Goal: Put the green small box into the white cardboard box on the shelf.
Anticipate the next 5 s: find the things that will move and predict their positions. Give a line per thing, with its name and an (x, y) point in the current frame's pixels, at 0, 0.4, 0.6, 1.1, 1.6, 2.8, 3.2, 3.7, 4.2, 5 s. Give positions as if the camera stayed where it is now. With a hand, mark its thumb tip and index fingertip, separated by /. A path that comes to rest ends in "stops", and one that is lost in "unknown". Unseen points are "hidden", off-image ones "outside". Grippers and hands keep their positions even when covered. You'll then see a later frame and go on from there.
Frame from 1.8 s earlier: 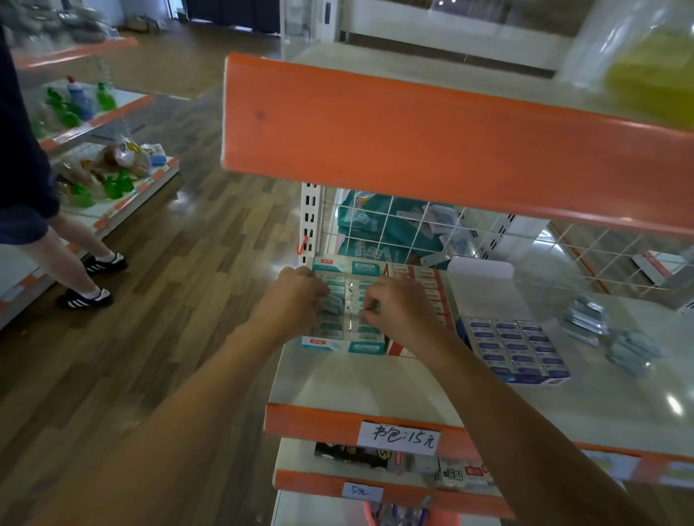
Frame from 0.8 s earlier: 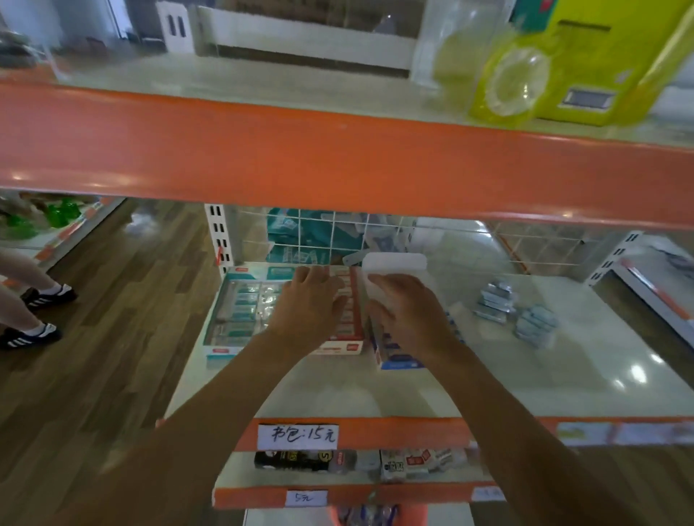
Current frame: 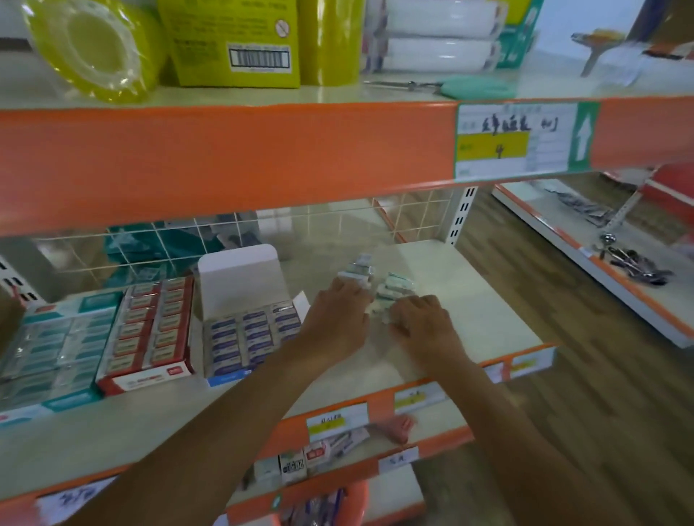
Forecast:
small green box: hidden hidden (380, 311) (367, 307) (280, 291) (20, 355) (25, 380) (25, 386) hidden hidden
small green box: (384, 310) (405, 311) (404, 314) (421, 312) (319, 288) (44, 365) (49, 375) (46, 379) hidden hidden
left hand: (367, 309)/(371, 292) (386, 319)/(386, 311) (383, 315)/(383, 298) (370, 321)/(371, 301) (286, 300)/(284, 278) (16, 359)/(24, 345) (9, 383)/(24, 369) (15, 377)/(34, 365) (35, 361)/(52, 347) (290, 298)/(294, 291)
right hand: (393, 330)/(398, 325) (404, 330)/(407, 316) (393, 328)/(400, 308) (402, 308)/(409, 297) (325, 298)/(328, 284) (66, 360)/(84, 350) (67, 375)/(72, 365) (65, 373)/(77, 364) (68, 355)/(73, 345) (350, 304)/(353, 282)

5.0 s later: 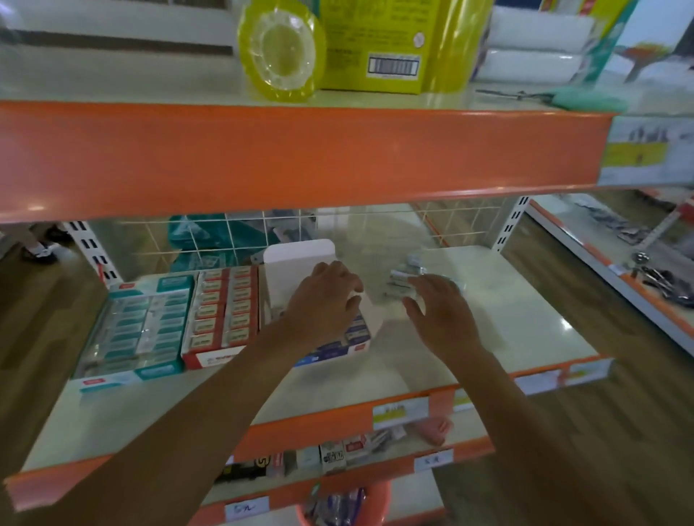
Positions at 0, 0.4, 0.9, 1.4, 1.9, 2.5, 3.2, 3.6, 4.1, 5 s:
small green box: hidden (413, 291) (414, 291) (402, 292) (326, 281) (232, 289) (124, 332) (103, 360) (107, 363) hidden
small green box: hidden (440, 296) (443, 301) (441, 291) (374, 282) (284, 282) (172, 323) (158, 348) (162, 349) hidden
left hand: (358, 291)/(359, 285) (406, 300)/(407, 291) (411, 305)/(410, 304) (415, 296)/(409, 274) (336, 288)/(328, 275) (233, 301)/(228, 276) (109, 332)/(114, 323) (90, 359)/(99, 349) (95, 353)/(115, 353) (127, 330)/(144, 317)
right hand: (408, 302)/(411, 281) (445, 326)/(453, 299) (452, 310)/(458, 304) (438, 297)/(434, 267) (360, 282)/(375, 279) (272, 293)/(277, 274) (160, 331)/(175, 311) (146, 356)/(151, 340) (155, 351)/(149, 336) (159, 323)/(166, 316)

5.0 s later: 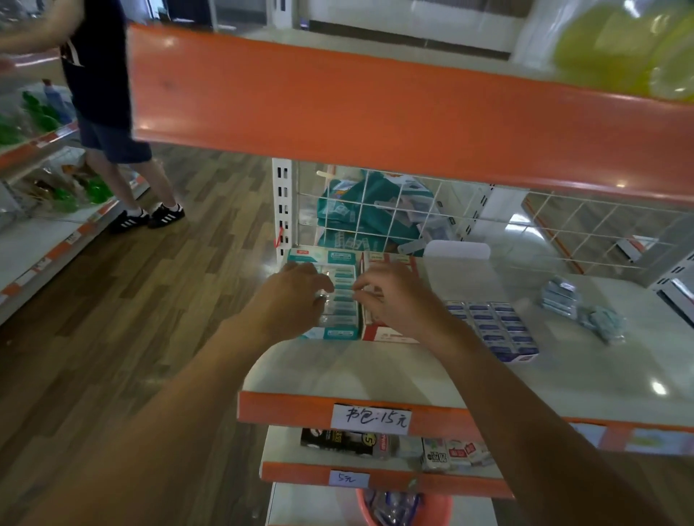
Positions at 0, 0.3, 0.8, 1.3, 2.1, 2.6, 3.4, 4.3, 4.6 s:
small green box: hidden hidden hidden hidden (617, 326) (524, 272) (331, 259) (311, 264) (312, 263)
small green box: hidden hidden hidden (609, 339) (660, 332) (553, 294) (368, 265) (341, 269) (340, 267)
left hand: (327, 293)/(334, 284) (412, 285)/(415, 275) (557, 313)/(553, 301) (613, 333)/(609, 325) (616, 340)/(612, 312) (527, 288)/(530, 265) (331, 276)/(326, 254) (296, 262)/(306, 261) (299, 263)/(307, 261)
right hand: (353, 292)/(354, 287) (427, 287)/(430, 283) (577, 329)/(583, 308) (624, 361)/(615, 343) (649, 341)/(652, 317) (551, 300)/(576, 302) (370, 274)/(375, 260) (340, 270)/(340, 267) (341, 266)/(341, 267)

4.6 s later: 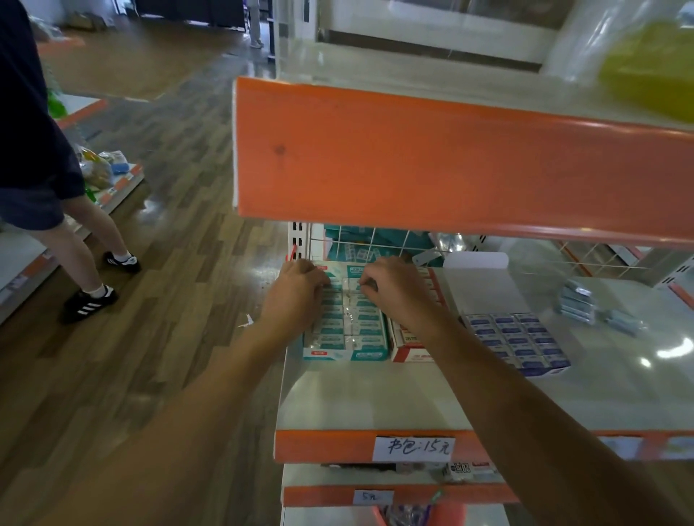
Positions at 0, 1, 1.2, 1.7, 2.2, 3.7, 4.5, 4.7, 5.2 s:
small green box: hidden hidden (610, 315) (602, 318) (588, 294) (338, 284) (332, 295) (333, 294) hidden
small green box: hidden hidden hidden (625, 334) (613, 308) (383, 284) (366, 298) (366, 296) hidden
left hand: (319, 283)/(326, 279) (557, 297)/(557, 279) (596, 308)/(596, 292) (597, 326)/(587, 313) (591, 309)/(582, 283) (342, 296)/(330, 276) (327, 297)/(325, 289) (322, 290)/(328, 286) (364, 287)/(364, 270)
right hand: (362, 284)/(362, 284) (592, 320)/(595, 296) (621, 341)/(624, 314) (634, 347)/(628, 346) (611, 319)/(601, 291) (376, 286)/(382, 279) (365, 300)/(365, 298) (365, 300)/(365, 299) (392, 292)/(384, 276)

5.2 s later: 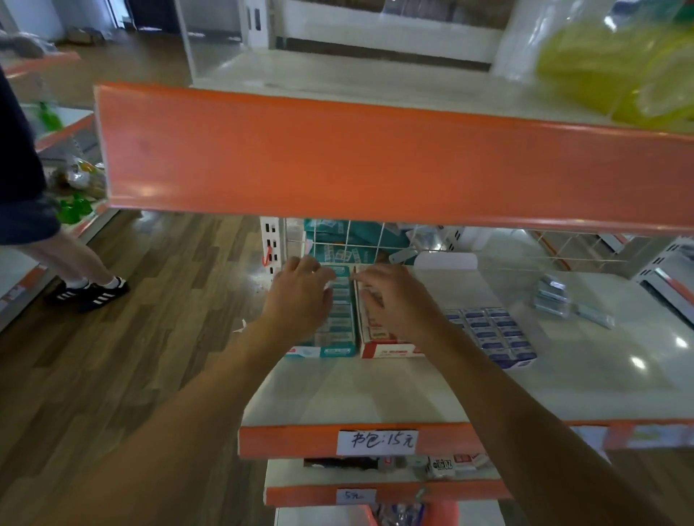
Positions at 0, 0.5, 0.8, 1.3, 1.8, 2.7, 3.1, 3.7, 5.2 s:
small green box: hidden hidden hidden (566, 299) (578, 312) (474, 270) (420, 268) (316, 286) hidden
small green box: (595, 316) (595, 316) (595, 316) (595, 316) (593, 335) (514, 278) (460, 269) (349, 290) hidden
left hand: (333, 286)/(335, 269) (479, 284)/(471, 267) (536, 295)/(528, 284) (570, 324)/(564, 313) (581, 324)/(566, 325) (464, 278)/(473, 261) (414, 280)/(424, 271) (309, 288)/(312, 278) (354, 290)/(354, 278)
right hand: (361, 290)/(354, 275) (495, 295)/(496, 273) (555, 318)/(557, 298) (593, 337)/(591, 322) (592, 335)/(598, 333) (522, 278)/(527, 266) (469, 276)/(465, 256) (357, 287)/(365, 284) (379, 290)/(384, 287)

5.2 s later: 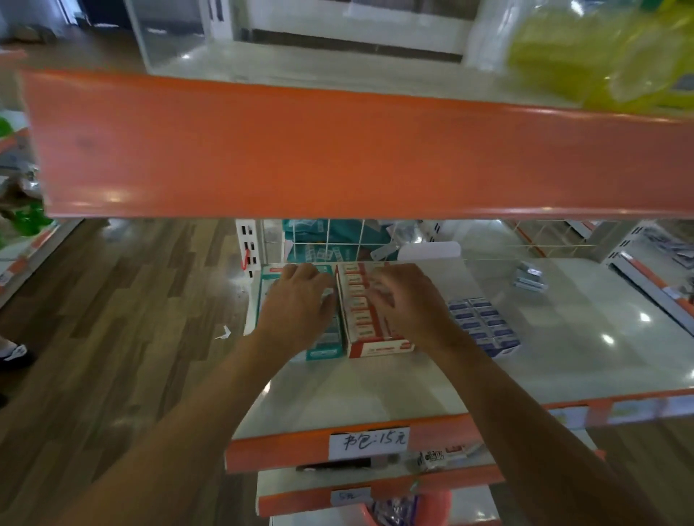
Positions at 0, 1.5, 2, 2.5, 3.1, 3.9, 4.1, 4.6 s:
small green box: (529, 285) (560, 293) (556, 294) (553, 290) (556, 302) (506, 268) (473, 272) (378, 286)
small green box: (529, 278) (529, 278) (537, 296) (531, 306) (549, 311) (506, 270) (475, 269) (400, 279)
left hand: (337, 289)/(337, 277) (540, 304)/(535, 281) (536, 300)/(529, 283) (532, 297)/(515, 289) (528, 301)/(518, 291) (470, 281)/(473, 258) (448, 286)/(445, 261) (367, 291)/(367, 269)
right hand: (363, 288)/(367, 284) (547, 303)/(552, 303) (548, 305)/(541, 290) (546, 311)/(532, 291) (558, 316)/(553, 306) (505, 276)/(519, 268) (476, 275)/(483, 265) (399, 287)/(411, 275)

